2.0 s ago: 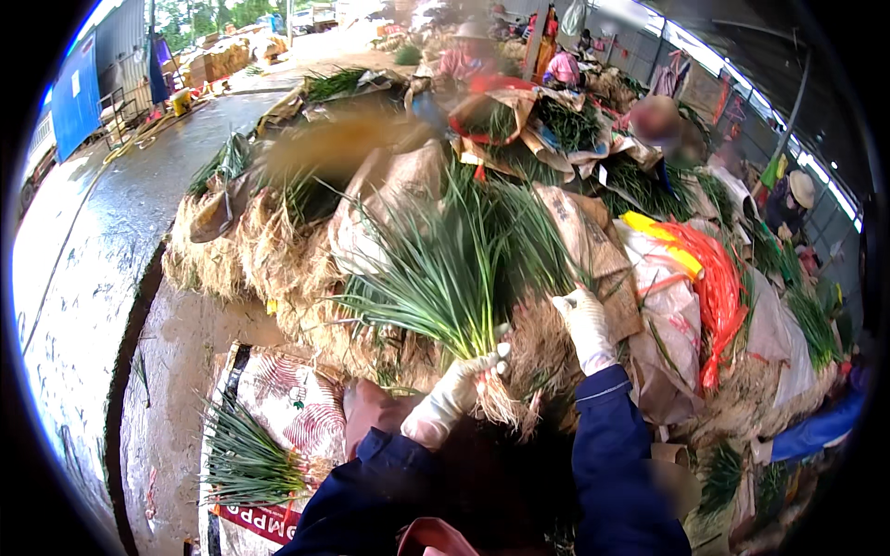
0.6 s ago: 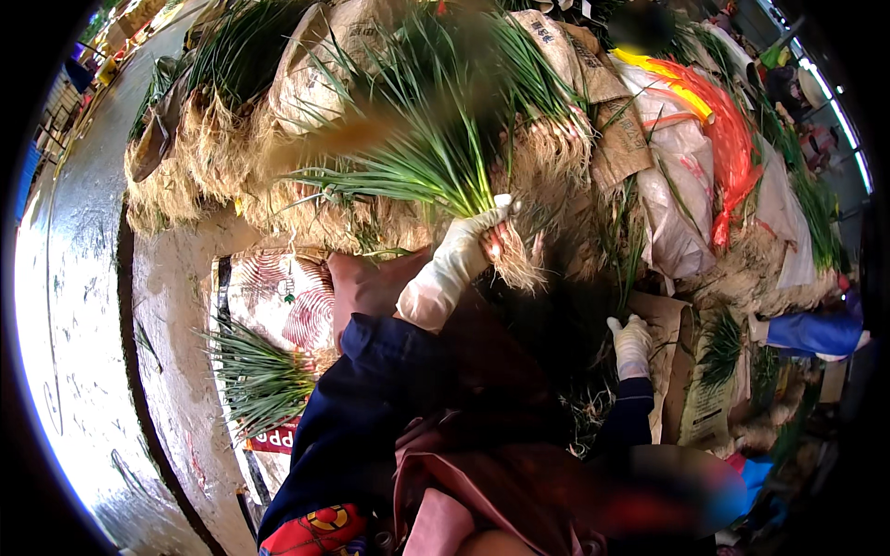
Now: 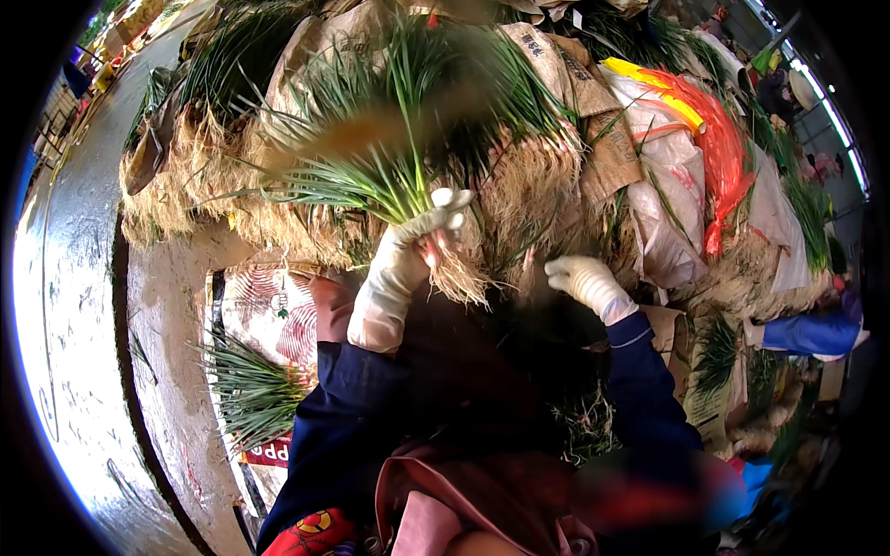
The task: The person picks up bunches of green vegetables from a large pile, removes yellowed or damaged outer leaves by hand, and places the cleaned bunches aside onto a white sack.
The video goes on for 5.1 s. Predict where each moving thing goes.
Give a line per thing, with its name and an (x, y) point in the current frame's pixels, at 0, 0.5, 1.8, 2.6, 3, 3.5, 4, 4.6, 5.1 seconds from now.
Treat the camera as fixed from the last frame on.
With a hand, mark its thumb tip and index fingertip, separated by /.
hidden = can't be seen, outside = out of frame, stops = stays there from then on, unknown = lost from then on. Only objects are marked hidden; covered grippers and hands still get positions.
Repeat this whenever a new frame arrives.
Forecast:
bunch of green onions: (403, 197) (431, 197) (445, 215) (423, 206) (436, 203) (467, 217) (432, 287) (395, 210) (469, 238)
left hand: (443, 214)/(451, 188) (468, 211)/(480, 200) (478, 234)/(494, 230) (451, 246)/(473, 226) (468, 227)/(483, 211) (491, 246)/(513, 242) (441, 346)/(469, 340) (406, 245)/(424, 235) (508, 264)/(511, 272)
right hand: (557, 273)/(554, 268) (569, 145)/(589, 151) (498, 206)/(487, 213) (572, 232)/(597, 229) (545, 207)/(560, 207) (538, 226)/(532, 237) (568, 251)/(583, 249) (559, 180)/(571, 178) (525, 288)/(530, 280)

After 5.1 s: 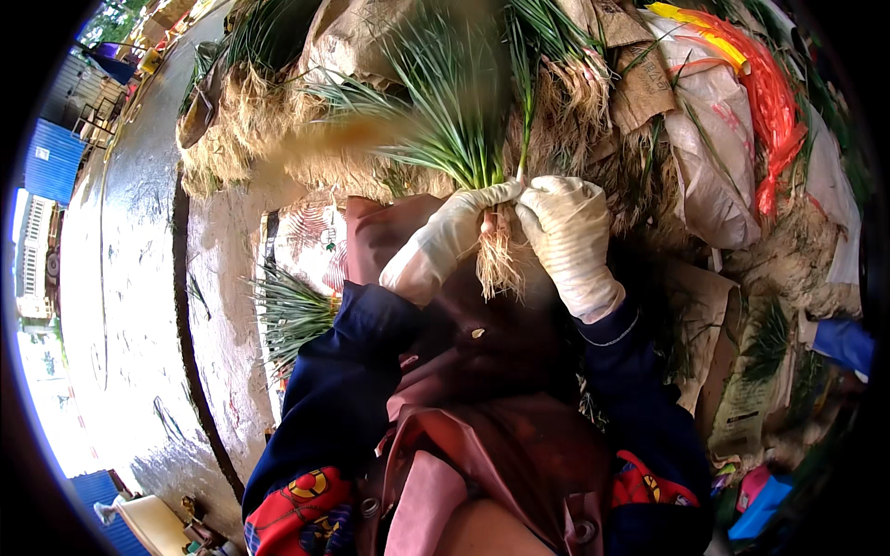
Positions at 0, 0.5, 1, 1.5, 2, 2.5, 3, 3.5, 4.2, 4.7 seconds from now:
bunch of green onions: (473, 160) (473, 165) (471, 164) (393, 110) (463, 126) (468, 148) (479, 170) (446, 180) (481, 155) (483, 163)
left hand: (513, 185)/(519, 194) (505, 190)/(515, 193) (500, 188)/(517, 190) (408, 137)/(446, 119) (493, 150)/(518, 145) (504, 168)/(527, 165) (506, 199)/(528, 197) (469, 208)/(491, 197) (513, 184)/(535, 178) (514, 201)/(530, 193)
right hand: (529, 208)/(532, 199) (535, 192)/(524, 169) (502, 167)/(504, 171) (579, 110)/(581, 99) (563, 123)/(575, 115) (537, 133)/(528, 154) (513, 162)/(518, 172) (571, 226)/(587, 232) (554, 156)/(558, 170) (527, 167)/(523, 174)

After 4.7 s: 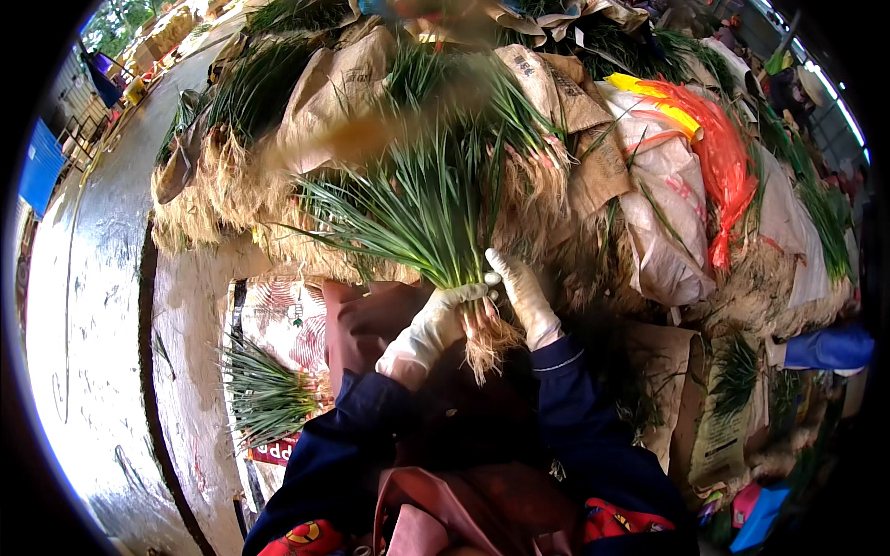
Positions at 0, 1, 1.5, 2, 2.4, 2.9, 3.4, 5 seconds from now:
bunch of green onions: (451, 253) (378, 174) (437, 231) (437, 228) (431, 208) (443, 209) (425, 218) (448, 228)
left hand: (480, 289)/(494, 280) (406, 192)/(423, 155) (465, 258)/(488, 252) (455, 255)/(474, 243) (449, 230)/(466, 218) (461, 230)/(484, 212) (448, 245)/(470, 232) (468, 252)/(490, 252)
right hand: (491, 254)/(487, 260) (518, 148)/(536, 153) (485, 260)/(494, 263) (491, 268)/(496, 275) (545, 164)/(552, 155) (547, 150)/(554, 151) (471, 224)/(479, 213) (501, 229)/(504, 228)

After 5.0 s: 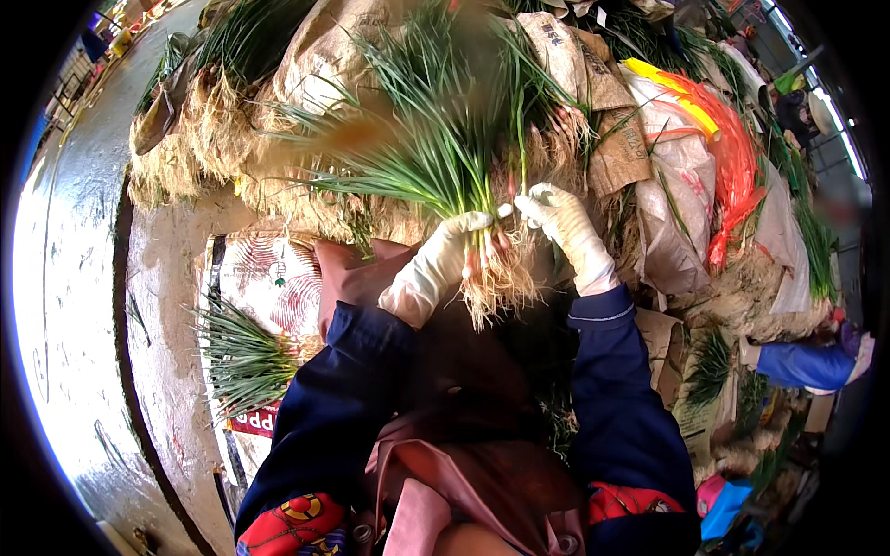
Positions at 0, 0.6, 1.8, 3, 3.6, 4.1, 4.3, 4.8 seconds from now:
bunch of green onions: (462, 192) (464, 203) (459, 193) (456, 194) (416, 177) (448, 203) (444, 201) (442, 189)
left hand: (483, 220)/(504, 221) (484, 223)/(506, 216) (476, 216)/(504, 196) (466, 217)/(483, 226) (436, 205)/(470, 178) (462, 229)/(487, 216) (464, 229)/(487, 216) (449, 208)/(476, 189)
right hand: (519, 199)/(520, 198) (565, 218)/(550, 214) (581, 130)/(585, 125) (503, 165)/(485, 169) (507, 177)/(491, 169) (498, 180)/(487, 183) (488, 197)/(483, 199) (576, 125)/(596, 138)

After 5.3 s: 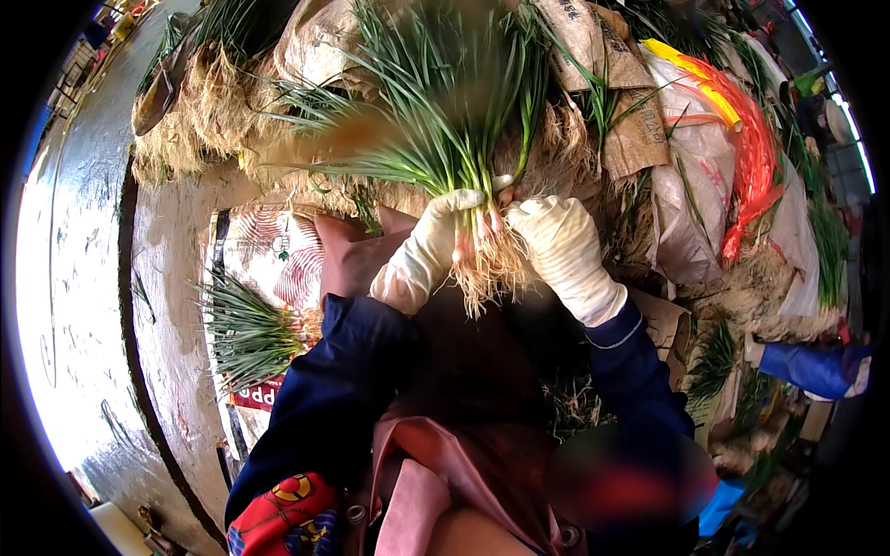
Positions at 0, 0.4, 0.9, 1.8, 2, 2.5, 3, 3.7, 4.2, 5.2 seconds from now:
bunch of green onions: (462, 170) (457, 174) (463, 175) (460, 178) (457, 177) (478, 185) (452, 180) (461, 183) (451, 181) (462, 185)
left hand: (480, 191)/(508, 179) (472, 195)/(500, 183) (483, 196)/(505, 184) (474, 203)/(500, 195) (468, 201)/(491, 193) (492, 208)/(517, 202) (460, 205)/(507, 180) (474, 205)/(507, 190) (460, 207)/(501, 189) (468, 206)/(509, 191)
right hand: (523, 220)/(520, 212) (520, 161)/(502, 164) (526, 158)/(529, 153) (524, 167)/(505, 175) (508, 163)/(493, 175) (515, 173)/(523, 162) (571, 109)/(586, 114) (516, 165)/(508, 183) (553, 111)/(568, 115) (524, 165)/(506, 179)

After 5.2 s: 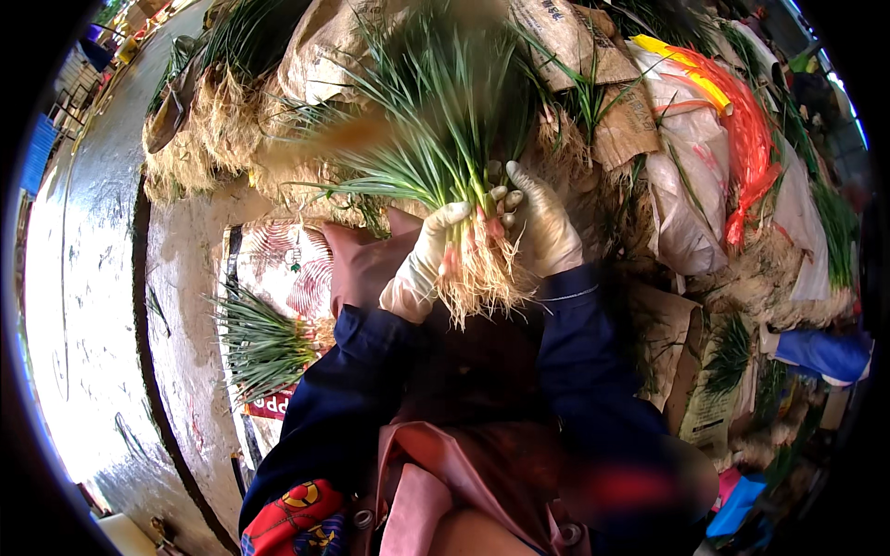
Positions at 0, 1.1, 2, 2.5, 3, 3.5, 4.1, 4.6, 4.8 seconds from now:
bunch of green onions: (459, 183) (470, 181) (467, 185) (464, 186) (452, 185) (440, 185) (469, 189) (481, 175) (503, 175)
left hand: (465, 203)/(505, 188) (486, 205)/(519, 199) (478, 208)/(513, 204) (474, 212)/(503, 205) (456, 212)/(492, 200) (402, 218)/(394, 198) (486, 216)/(506, 217) (522, 188)/(545, 174) (548, 194)/(561, 186)
right hand: (517, 161)/(502, 177) (517, 156)/(515, 162) (508, 162)/(511, 159) (500, 177)/(501, 173) (527, 203)/(515, 199) (489, 181)/(479, 182) (578, 236)/(579, 222) (551, 248)/(535, 210) (573, 215)/(558, 204)

